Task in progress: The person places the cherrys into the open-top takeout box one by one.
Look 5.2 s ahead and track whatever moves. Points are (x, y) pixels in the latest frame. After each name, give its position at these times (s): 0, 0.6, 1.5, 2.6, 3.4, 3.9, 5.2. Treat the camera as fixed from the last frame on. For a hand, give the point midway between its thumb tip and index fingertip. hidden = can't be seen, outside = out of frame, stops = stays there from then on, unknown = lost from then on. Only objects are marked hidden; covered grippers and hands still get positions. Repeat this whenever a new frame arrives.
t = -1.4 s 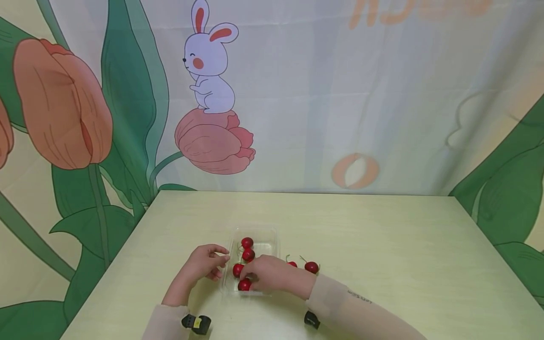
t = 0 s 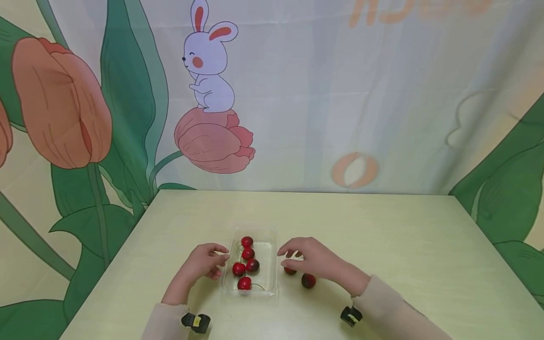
dark red cherry: (309, 280) (309, 280) (309, 280) (309, 283) (309, 281) (308, 279) (298, 268)
right hand: (280, 253) (297, 250) (305, 264) (306, 277) (307, 276) (305, 275) (297, 260)

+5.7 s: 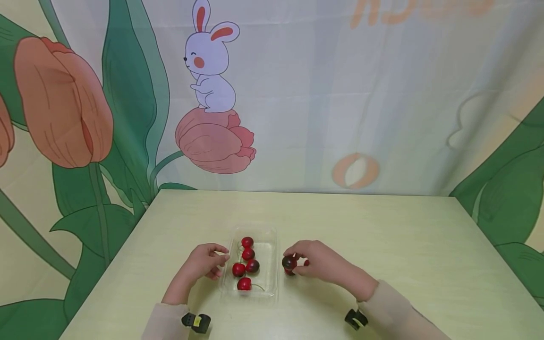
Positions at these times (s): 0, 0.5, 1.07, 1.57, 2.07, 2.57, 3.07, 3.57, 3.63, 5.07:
dark red cherry: (289, 263) (274, 261) (263, 264) (257, 270) (256, 273) (256, 275) (257, 279) stops
right hand: (288, 255) (275, 254) (265, 258) (259, 265) (258, 268) (258, 270) (260, 274) stops

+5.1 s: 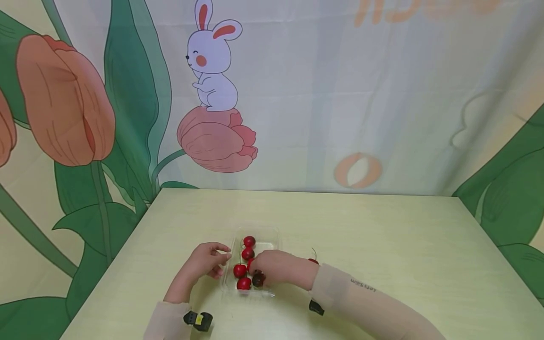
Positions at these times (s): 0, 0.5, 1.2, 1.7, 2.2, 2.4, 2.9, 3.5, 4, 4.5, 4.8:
right hand: (260, 274) (261, 264) (273, 248) (286, 244) (298, 246) (302, 250) (306, 256) stops

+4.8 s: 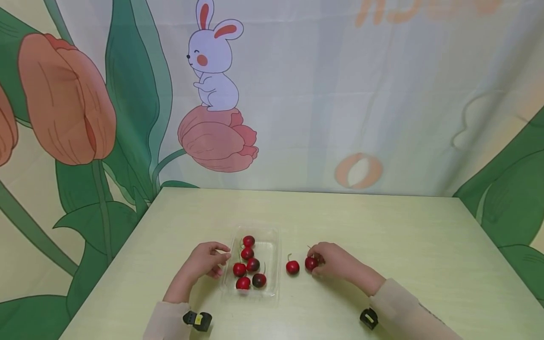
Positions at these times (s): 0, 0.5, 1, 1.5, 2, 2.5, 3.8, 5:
red cherry: (311, 263) (304, 257) (298, 254) (287, 250) (276, 251) (264, 254) (260, 265) (261, 266)
right hand: (308, 258) (301, 254) (296, 251) (286, 247) (275, 247) (264, 250) (264, 260) (264, 259)

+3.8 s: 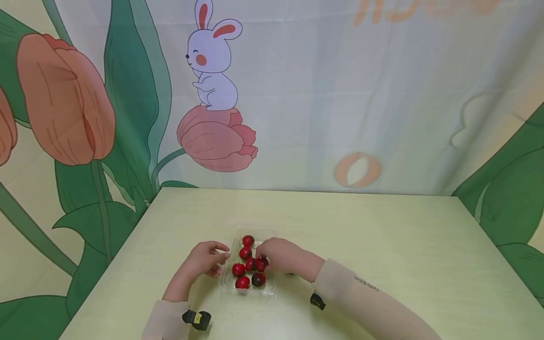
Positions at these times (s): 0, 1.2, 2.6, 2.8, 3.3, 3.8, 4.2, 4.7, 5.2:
right hand: (263, 259) (264, 259) (263, 259) (263, 259) (259, 252) (263, 242) (273, 245) (287, 251) (290, 260)

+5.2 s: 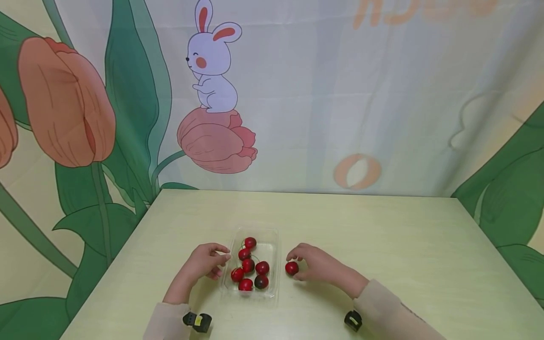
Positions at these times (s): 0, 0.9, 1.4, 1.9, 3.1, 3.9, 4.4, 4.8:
red cherry: (292, 268) (291, 268) (291, 268) (291, 263) (280, 245) (265, 248) (260, 251) (258, 253)
right hand: (290, 262) (290, 263) (289, 264) (290, 259) (279, 243) (265, 244) (260, 248) (258, 249)

